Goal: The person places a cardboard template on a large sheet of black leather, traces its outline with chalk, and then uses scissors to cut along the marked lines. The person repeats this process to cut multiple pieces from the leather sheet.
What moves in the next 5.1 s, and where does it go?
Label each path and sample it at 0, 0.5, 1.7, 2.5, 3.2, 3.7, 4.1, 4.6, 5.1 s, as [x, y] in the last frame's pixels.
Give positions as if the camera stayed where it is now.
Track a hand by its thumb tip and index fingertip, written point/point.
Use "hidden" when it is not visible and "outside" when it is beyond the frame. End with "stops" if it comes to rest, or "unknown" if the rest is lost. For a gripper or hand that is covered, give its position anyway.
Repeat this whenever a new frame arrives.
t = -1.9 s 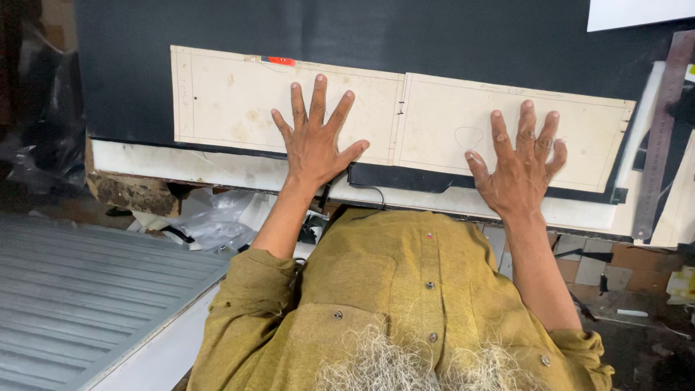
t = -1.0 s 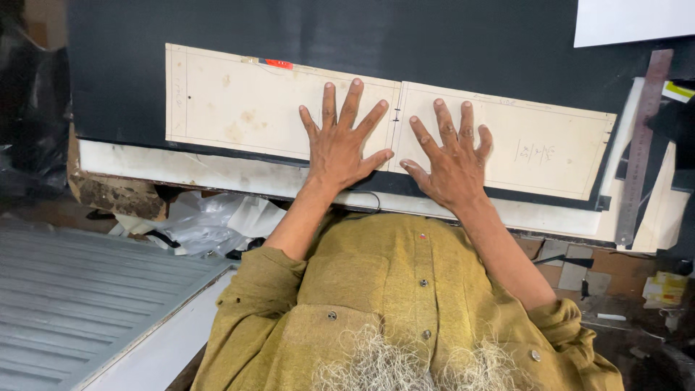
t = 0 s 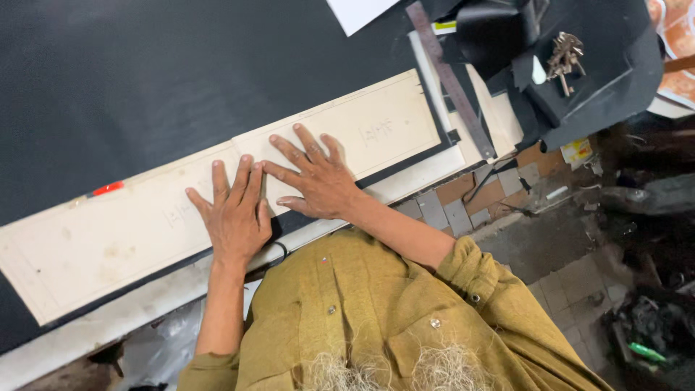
pale blue tailor's chalk: [539, 72] [539, 72] hidden [273, 220] [439, 137] [439, 132] [450, 95] [429, 69] [457, 134]
left hand: [262, 203]/[258, 164] [263, 201]/[260, 165] [275, 211]/[258, 167] [274, 211]/[264, 162] [275, 213]/[266, 162] [260, 192]/[235, 151] [353, 167]/[351, 138] [404, 138]/[416, 106] [404, 150]/[414, 109]
right hand: [284, 203]/[266, 162] [425, 145]/[436, 117] unknown

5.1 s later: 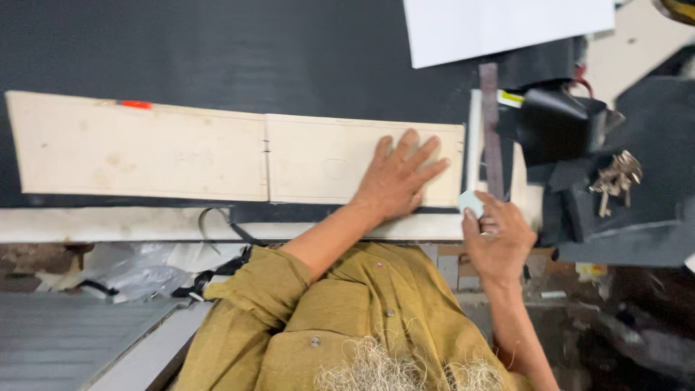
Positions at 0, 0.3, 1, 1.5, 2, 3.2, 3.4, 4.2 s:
pale blue tailor's chalk: [470, 204] [338, 127] [397, 116] [484, 158] [304, 180] [283, 143] [276, 144] [266, 152]
left hand: [417, 193]/[444, 161] [424, 189]/[436, 159] [417, 189]/[438, 158] [385, 170]/[402, 135] [78, 151]/[60, 117] [57, 167]/[44, 131] [54, 165]/[40, 128] [108, 158]/[63, 116]
right hand: [463, 209]/[470, 189] [351, 131]/[345, 114] [421, 123]/[408, 114] [478, 168]/[501, 143] [285, 172]/[288, 151] [253, 161]/[264, 133] [249, 164]/[258, 133] [253, 167]/[264, 135]

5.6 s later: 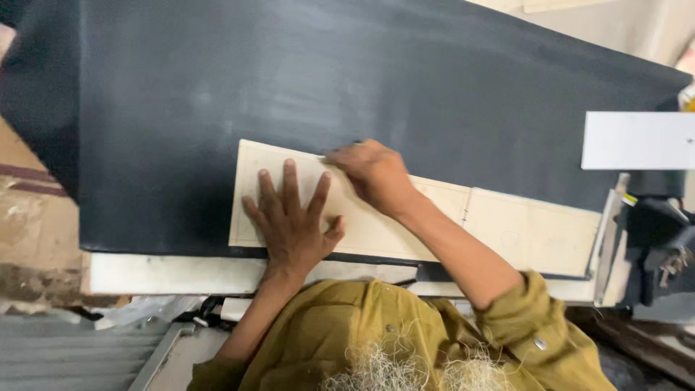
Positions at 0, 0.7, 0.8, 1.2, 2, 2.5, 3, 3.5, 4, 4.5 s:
pale blue tailor's chalk: hidden [247, 136] [271, 137] [249, 134] [493, 183] [382, 239] [243, 235] [406, 261] [433, 269] [444, 288]
left hand: [343, 216]/[327, 172] [345, 214]/[325, 178] [349, 212]/[328, 171] [345, 213]/[323, 172] [343, 210]/[326, 167] [304, 209]/[308, 174] [296, 184]/[291, 153] [285, 185]/[308, 179] [441, 221]/[442, 221] [462, 254]/[483, 229]
right hand: [345, 165]/[326, 152] [281, 153]/[261, 137] [297, 153]/[279, 135] [277, 157]/[260, 138] [498, 196]/[506, 178] [380, 243]/[384, 224] [253, 247]/[247, 235] [416, 268]/[407, 259] [441, 276]/[443, 266] [450, 292]/[451, 284]

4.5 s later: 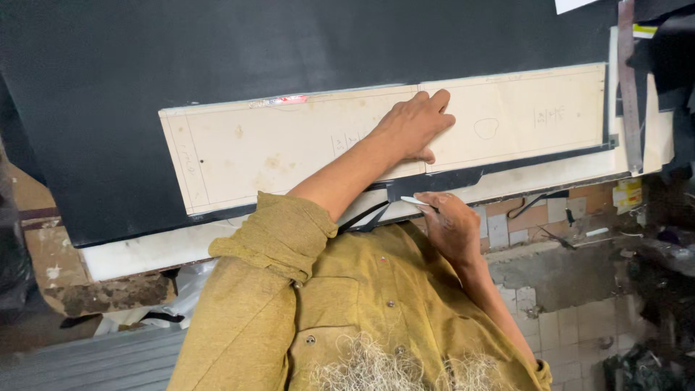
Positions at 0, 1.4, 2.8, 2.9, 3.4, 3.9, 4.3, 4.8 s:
pale blue tailor's chalk: [414, 201] hidden [523, 235] [519, 232] hidden hidden hidden [408, 282]
chalk-marked black leather strip: hidden outside outside hidden [602, 226] [636, 313] [530, 340] outside
left hand: [430, 162]/[443, 127] outside unknown

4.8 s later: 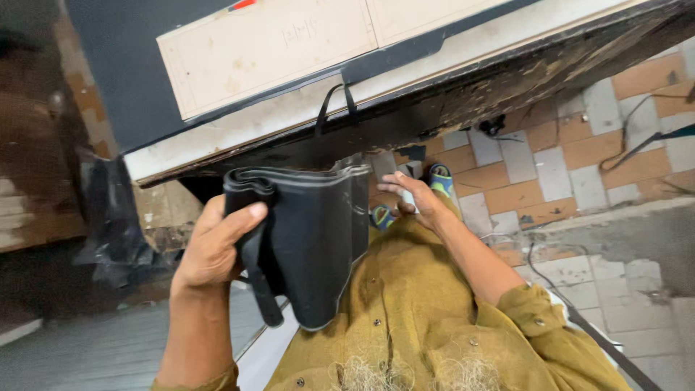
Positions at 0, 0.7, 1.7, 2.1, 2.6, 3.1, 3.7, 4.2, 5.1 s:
chalk-marked black leather strip: [304, 239] [271, 230] [309, 250] [307, 252] [317, 241] [325, 172] [141, 36] outside [335, 100]
left hand: [257, 207]/[271, 200] [158, 242]/[164, 220] [268, 216]/[283, 202] [272, 217]/[288, 205] [278, 207]/[297, 190] [277, 188]/[281, 170] [285, 124]/[233, 68] [353, 163]/[357, 149] [172, 145]/[170, 141]
right hand: [398, 174]/[383, 177] [377, 164]/[379, 156] [337, 192]/[320, 191] [347, 197]/[343, 197] [370, 183]/[354, 195] [379, 121]/[376, 118] [188, 55]/[181, 52] outside [599, 27]/[617, 17]

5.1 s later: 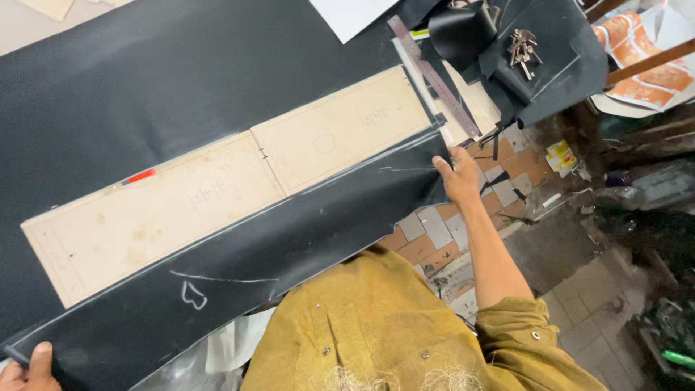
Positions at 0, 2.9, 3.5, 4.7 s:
chalk-marked black leather strip: [255, 255] [181, 279] [121, 300] [185, 266]
left hand: [43, 339]/[39, 334] [103, 302]/[67, 293] [96, 305]/[56, 297] [99, 300]/[60, 300]
right hand: [436, 160]/[444, 152] [281, 151]/[271, 139] [37, 275]/[17, 285] [260, 200]/[254, 180]

